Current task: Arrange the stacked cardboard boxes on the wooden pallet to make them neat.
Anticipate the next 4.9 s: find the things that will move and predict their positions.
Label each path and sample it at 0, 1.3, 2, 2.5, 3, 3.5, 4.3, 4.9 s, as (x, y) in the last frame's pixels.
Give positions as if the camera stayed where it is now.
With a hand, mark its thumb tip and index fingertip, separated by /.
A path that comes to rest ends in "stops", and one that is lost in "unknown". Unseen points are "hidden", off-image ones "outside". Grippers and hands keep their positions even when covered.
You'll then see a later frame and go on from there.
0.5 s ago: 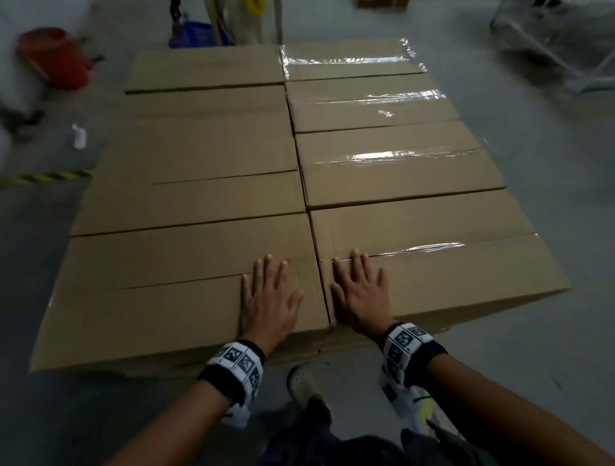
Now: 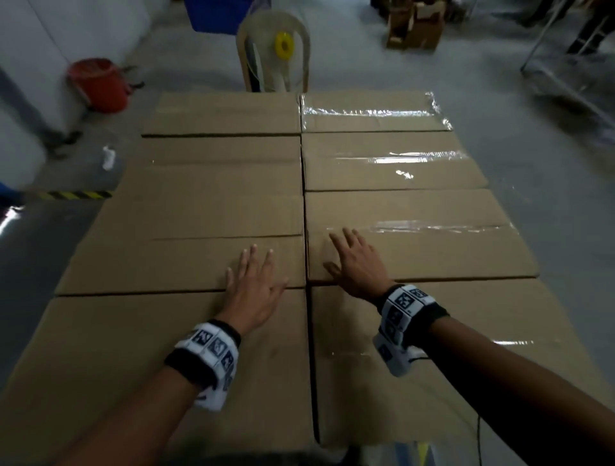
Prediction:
brown cardboard box with shiny tape: (373, 111) (373, 111) (373, 111) (373, 111) (373, 111) (373, 111) (373, 111) (350, 134)
left hand: (285, 281)/(270, 252) (289, 190)/(281, 177) (307, 286)/(289, 257) (322, 418)/(286, 398) (470, 393)/(429, 359) (562, 281)/(521, 264) (417, 107)/(386, 104) (330, 122)/(309, 130)
right hand: (324, 264)/(333, 235) (321, 199)/(330, 181) (377, 289)/(384, 248) (421, 420)/(399, 368) (526, 396)/(505, 341) outside/(608, 234) (467, 93)/(450, 78) (330, 91)/(321, 89)

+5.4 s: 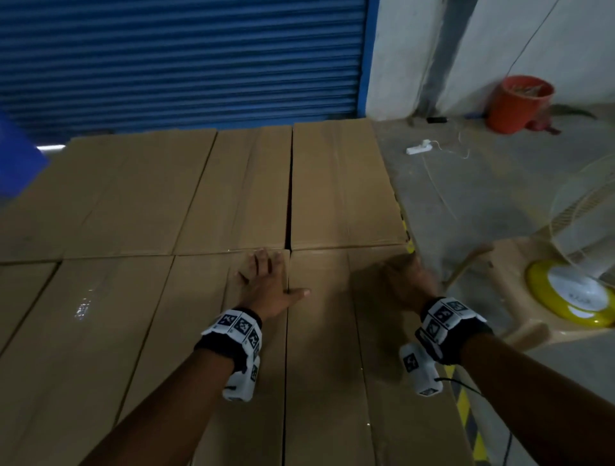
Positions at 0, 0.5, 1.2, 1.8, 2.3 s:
left hand: (308, 291)/(276, 250) (309, 288)/(279, 252) (298, 257)/(273, 238) (295, 261)/(278, 238) (299, 262)/(285, 236)
right hand: (385, 263)/(408, 260) (386, 268)/(410, 258) (383, 239)/(397, 234) (376, 248)/(403, 230) (375, 263)/(395, 233)

